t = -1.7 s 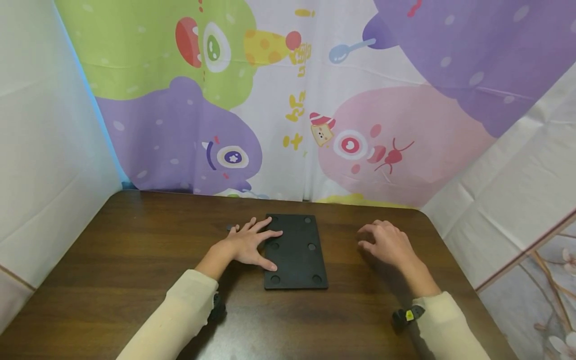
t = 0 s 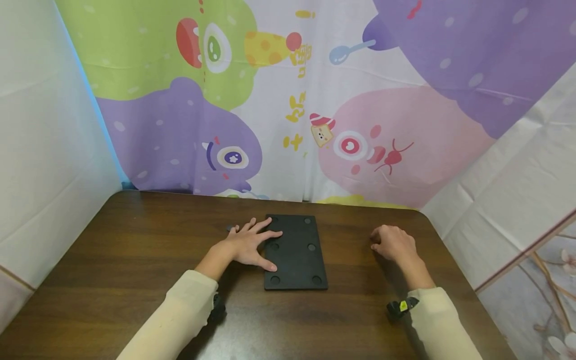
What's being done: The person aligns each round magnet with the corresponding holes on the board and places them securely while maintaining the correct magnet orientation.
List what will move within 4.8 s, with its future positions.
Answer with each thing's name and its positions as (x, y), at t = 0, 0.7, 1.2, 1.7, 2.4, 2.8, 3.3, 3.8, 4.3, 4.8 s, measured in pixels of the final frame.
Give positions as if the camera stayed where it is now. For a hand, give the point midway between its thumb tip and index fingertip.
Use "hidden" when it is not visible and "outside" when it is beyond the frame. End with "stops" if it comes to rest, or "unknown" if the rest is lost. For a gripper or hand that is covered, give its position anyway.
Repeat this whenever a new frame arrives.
round dark gray magnet: (373, 240) (373, 242) (374, 243) (373, 243) (372, 243) (371, 242) (365, 243) (362, 244) (358, 245) (352, 246)
right hand: (365, 240) (365, 241) (367, 242) (367, 242) (366, 241) (364, 239) (358, 240) (356, 241) (352, 242) (347, 243)

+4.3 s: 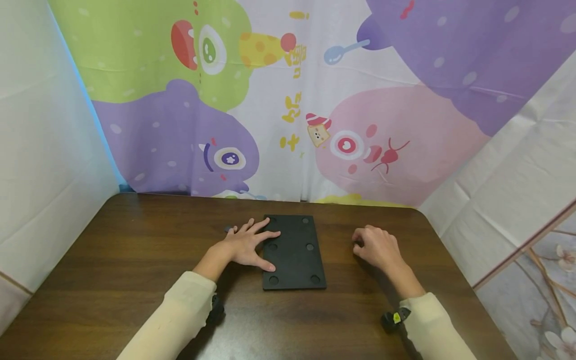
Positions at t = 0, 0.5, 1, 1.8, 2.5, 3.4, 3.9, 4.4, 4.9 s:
round dark gray magnet: (356, 244) (350, 246) (345, 247) (337, 249) (331, 255) (321, 258) (315, 262) (314, 270) (313, 276)
right hand: (350, 241) (345, 242) (341, 243) (333, 247) (328, 252) (317, 255) (313, 259) (311, 267) (310, 273)

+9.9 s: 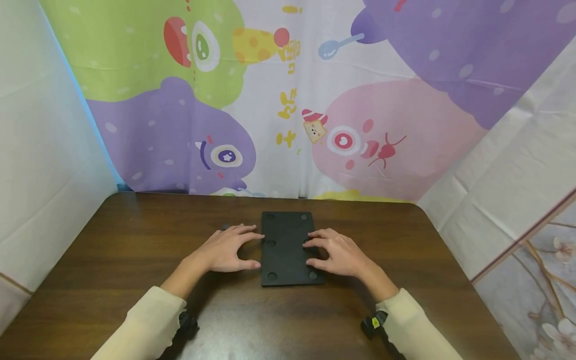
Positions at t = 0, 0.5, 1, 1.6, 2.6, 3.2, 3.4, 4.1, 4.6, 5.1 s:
left hand: (261, 247) (258, 251) (258, 258) (256, 259) (254, 256) (253, 254) (255, 255) (254, 257) stops
right hand: (302, 251) (300, 246) stops

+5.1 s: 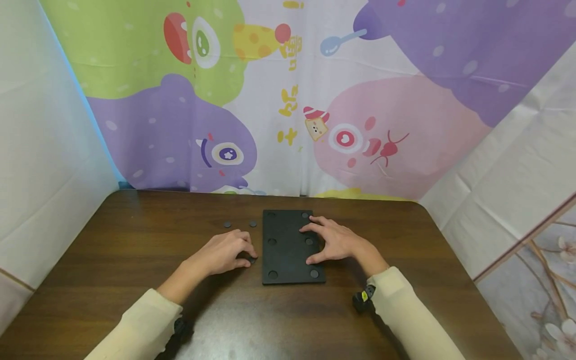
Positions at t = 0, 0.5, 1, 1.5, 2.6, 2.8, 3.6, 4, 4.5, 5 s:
round dark gray magnet: (252, 260) (252, 260) (252, 261) (253, 261) (262, 265) (265, 266) (272, 272) stops
left hand: (252, 258) (252, 259) (251, 258) (251, 256) (261, 261) (264, 263) (271, 268) (273, 270) stops

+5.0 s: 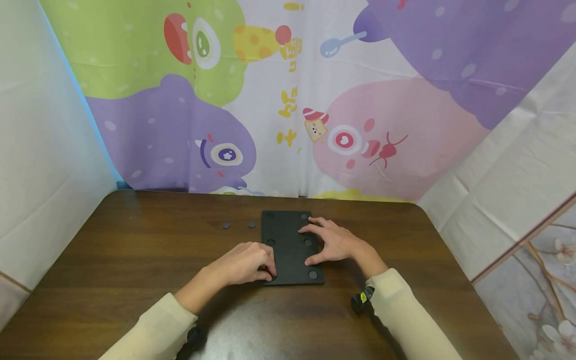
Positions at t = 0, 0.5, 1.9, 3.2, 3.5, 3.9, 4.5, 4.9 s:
left hand: (271, 274) (271, 273) (267, 253) (256, 237) (255, 232) (253, 230) (253, 225) (254, 222)

